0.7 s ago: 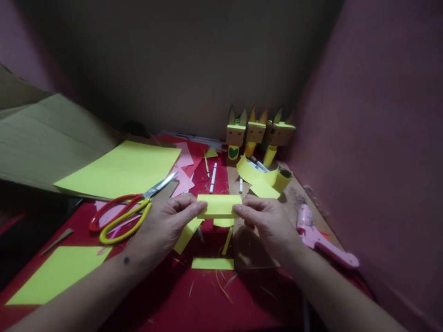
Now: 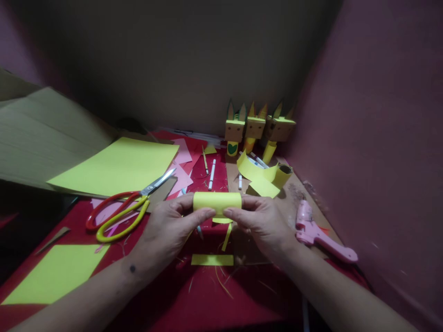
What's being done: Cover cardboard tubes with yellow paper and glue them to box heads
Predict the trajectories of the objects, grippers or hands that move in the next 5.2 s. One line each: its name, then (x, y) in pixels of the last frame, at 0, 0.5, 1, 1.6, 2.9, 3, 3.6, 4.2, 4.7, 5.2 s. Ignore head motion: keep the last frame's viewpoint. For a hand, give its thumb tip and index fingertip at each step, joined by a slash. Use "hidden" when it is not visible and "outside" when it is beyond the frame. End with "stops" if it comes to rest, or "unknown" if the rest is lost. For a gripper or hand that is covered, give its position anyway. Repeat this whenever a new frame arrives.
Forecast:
wide cardboard tube covered in yellow paper: (217, 204) (216, 202) (213, 201) (217, 201) (215, 204) (212, 204) (214, 208) (217, 219) (217, 232) (213, 230)
left hand: (218, 208)/(218, 201) (218, 212)/(217, 199) (213, 205)/(211, 198) (212, 203)/(214, 199) (214, 206)/(209, 204) (218, 210)/(213, 201) (210, 209)/(212, 208) (202, 208)/(213, 200) (203, 219)/(224, 220) (205, 219)/(217, 212)
right hand: (222, 211)/(218, 202) (225, 213)/(217, 202) (222, 214)/(214, 202) (221, 211)/(215, 200) (226, 206)/(236, 221) (220, 210)/(229, 225) (226, 207)/(238, 217) (233, 207)/(248, 213) (224, 224)/(237, 223) (230, 229)/(247, 224)

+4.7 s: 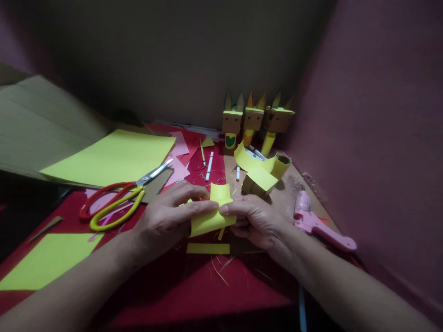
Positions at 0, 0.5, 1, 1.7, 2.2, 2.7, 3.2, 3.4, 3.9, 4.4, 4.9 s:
wide cardboard tube covered in yellow paper: (211, 219) (207, 216) (210, 223) (211, 219) (207, 216) (211, 211) (206, 207) (208, 209) (208, 202) (216, 201) (226, 194)
left hand: (197, 206)/(219, 207) (199, 207)/(211, 199) (203, 213)/(217, 210) (198, 213)/(220, 206) (194, 209)/(213, 209) (191, 201)/(207, 198) (194, 197)/(200, 196) (196, 199)/(204, 197) (209, 211)/(214, 189) (209, 204)/(210, 185) (180, 202)/(178, 187)
right hand: (218, 210)/(232, 210) (223, 214)/(242, 211) (214, 219)/(227, 216) (215, 218)/(219, 215) (236, 207)/(245, 213) (228, 201)/(246, 209) (223, 210)/(223, 188) (211, 224)/(209, 195) (207, 225)/(204, 199) (216, 214)/(208, 188) (221, 211)/(222, 186)

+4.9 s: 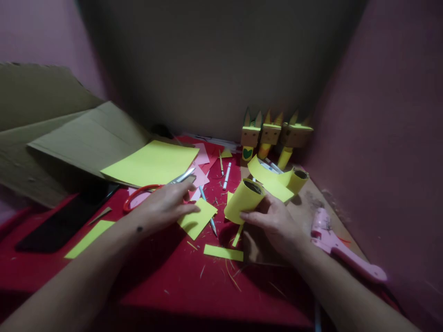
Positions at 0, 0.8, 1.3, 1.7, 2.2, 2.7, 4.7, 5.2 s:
wide cardboard tube covered in yellow paper: (244, 201) (271, 181) (267, 184) (262, 189) (260, 193) (248, 198) (225, 193) (225, 193)
flat yellow paper offcut: (198, 218) (202, 194) (225, 203) (82, 247) (111, 204) (112, 199) stops
small curled yellow paper offcut: (230, 198) (230, 198) (234, 196) (87, 264) (104, 217) hidden (105, 215) (105, 215)
long yellow paper strip: (224, 253) (224, 253) (224, 253) (224, 253) (224, 253) (224, 253) (201, 271) (138, 309)
short yellow paper strip: hidden hidden (204, 212) (204, 212) (204, 212) (204, 212) (205, 224) hidden
left hand: (202, 205)/(200, 192) (207, 189)/(205, 195) (228, 194)/(226, 181) (93, 237)/(115, 227) (115, 200)/(115, 189) unknown
right hand: (239, 215)/(240, 194) (270, 191)/(269, 165) (272, 196)/(270, 178) (262, 203)/(257, 179) (257, 205)/(252, 186) (247, 212)/(247, 192) (219, 272)/(215, 268) outside/(155, 316)

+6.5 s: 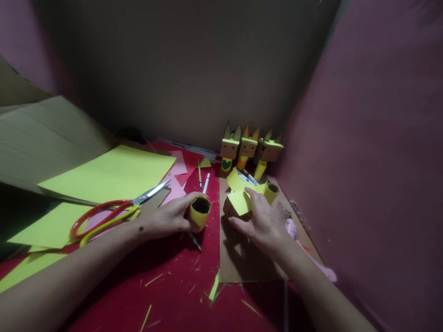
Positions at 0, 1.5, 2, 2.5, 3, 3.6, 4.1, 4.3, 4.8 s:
wide cardboard tube covered in yellow paper: (199, 212) (207, 214) (203, 215) (203, 222) (206, 220) (207, 212) (199, 200) stops
earless cardboard box head with yellow top: (237, 206) (238, 217) (223, 198) (206, 199) (208, 198) (244, 207) (243, 222) stops
left hand: (201, 228)/(208, 204) (211, 233)/(211, 198) (209, 233)/(215, 200) (204, 234)/(223, 212) (205, 236)/(217, 205) (209, 233)/(214, 203) (203, 211)/(201, 198) (203, 210)/(201, 196) (206, 216)/(212, 193)
right hand: (234, 218)/(243, 191) (242, 233)/(235, 198) (227, 220)/(228, 176) (208, 219)/(211, 173) (210, 221)/(215, 173) (249, 223)/(251, 188) (254, 237)/(244, 201) (266, 233)/(249, 202) (269, 193)/(267, 179)

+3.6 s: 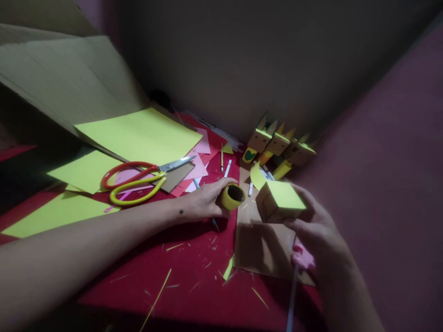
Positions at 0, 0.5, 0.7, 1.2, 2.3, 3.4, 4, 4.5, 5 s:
wide cardboard tube covered in yellow paper: (231, 196) (223, 182) stops
narrow cardboard tube covered in yellow paper: (295, 194) (295, 194) (295, 194) (290, 194) (262, 210) (246, 210) (260, 227) (261, 231) (261, 231)
earless cardboard box head with yellow top: (280, 202) (265, 216) (266, 214) (266, 214) (266, 214) (305, 224) (297, 230) (344, 235) (364, 261)
left hand: (231, 216)/(239, 189) (226, 195)/(225, 181) (226, 193)/(224, 179) (237, 200)/(253, 179) (259, 225)/(258, 203) (250, 223)/(246, 205) (286, 236)/(295, 231) (332, 306)/(336, 325) (356, 331)/(344, 311)
right hand: (280, 219)/(285, 185) (271, 232)/(267, 195) (286, 232)/(275, 198) (290, 194)/(290, 180) (276, 238)/(291, 193) (347, 226)/(311, 210) (327, 230)/(312, 216) (385, 245)/(361, 220) (388, 269)/(377, 243)

